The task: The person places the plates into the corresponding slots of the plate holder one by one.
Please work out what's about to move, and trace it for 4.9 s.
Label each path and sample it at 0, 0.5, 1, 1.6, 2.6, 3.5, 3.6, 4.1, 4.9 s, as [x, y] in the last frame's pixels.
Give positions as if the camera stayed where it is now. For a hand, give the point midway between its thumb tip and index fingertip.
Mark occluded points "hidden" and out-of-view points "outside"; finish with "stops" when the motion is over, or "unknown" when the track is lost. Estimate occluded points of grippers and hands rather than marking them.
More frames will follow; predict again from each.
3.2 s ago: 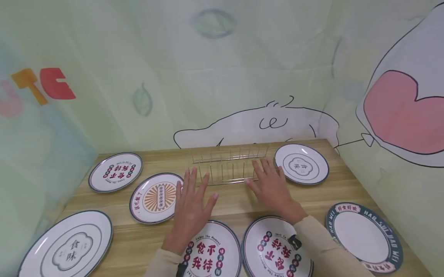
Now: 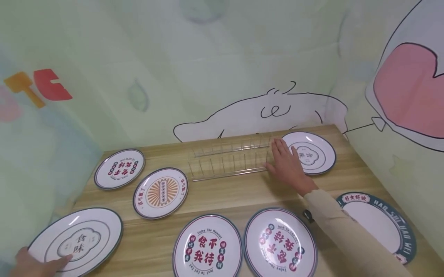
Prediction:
white plate with black flower emblem: hidden hidden hidden [97, 214] [157, 179] [173, 177] [176, 176] [186, 169] [192, 164]

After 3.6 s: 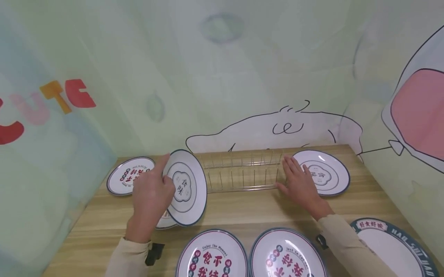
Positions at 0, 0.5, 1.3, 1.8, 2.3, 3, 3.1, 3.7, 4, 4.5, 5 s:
white plate with black flower emblem: [185, 187] [193, 181] [199, 176] [201, 177] [202, 172] [204, 165] stops
left hand: [159, 165] [172, 157] [179, 153] [183, 152] [184, 149] [186, 146] stops

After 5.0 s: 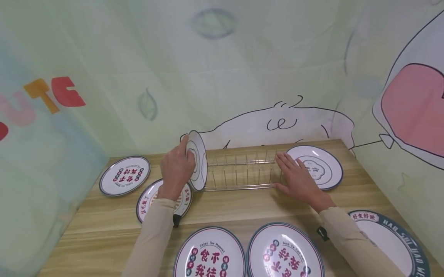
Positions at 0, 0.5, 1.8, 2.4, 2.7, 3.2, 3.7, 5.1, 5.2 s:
orange sunburst plate: [151, 201] [151, 201] [167, 200] [164, 199] [161, 201] [154, 205] [158, 217] [207, 189] [208, 187]
left hand: [181, 141] [155, 160] [142, 196] [134, 197] [129, 196] [122, 195] [126, 200] [185, 167] [187, 165]

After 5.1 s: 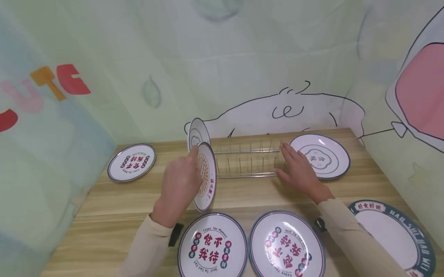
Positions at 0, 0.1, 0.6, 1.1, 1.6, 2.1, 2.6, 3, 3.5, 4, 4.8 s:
orange sunburst plate: [205, 177] [206, 175] [210, 164] [213, 157] [215, 154] [216, 152] [216, 152] [216, 153] [214, 153] [210, 151] [210, 151]
left hand: [188, 156] [189, 154] [195, 146] [199, 138] [203, 137] [205, 134] [203, 138] [202, 142] [199, 143] [192, 140] [148, 164]

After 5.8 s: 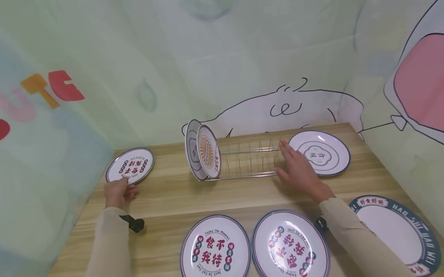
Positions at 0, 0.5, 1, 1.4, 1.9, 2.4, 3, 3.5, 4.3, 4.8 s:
white plate with red characters: [130, 166] [130, 167] [131, 167] [131, 170] [131, 172] [127, 174] [125, 175] [126, 181] [131, 200] [143, 216]
left hand: [121, 180] [114, 181] [111, 181] [109, 182] [104, 184] [97, 182] [92, 173] [93, 172] [95, 182] [110, 194]

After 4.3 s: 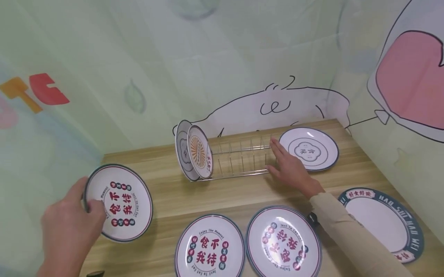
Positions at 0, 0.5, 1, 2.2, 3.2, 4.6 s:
white plate with red characters: [119, 203] [131, 218] [156, 226] [206, 189] [212, 163] [215, 151]
left hand: [82, 187] [98, 199] [125, 205] [187, 166] [195, 144] [199, 135]

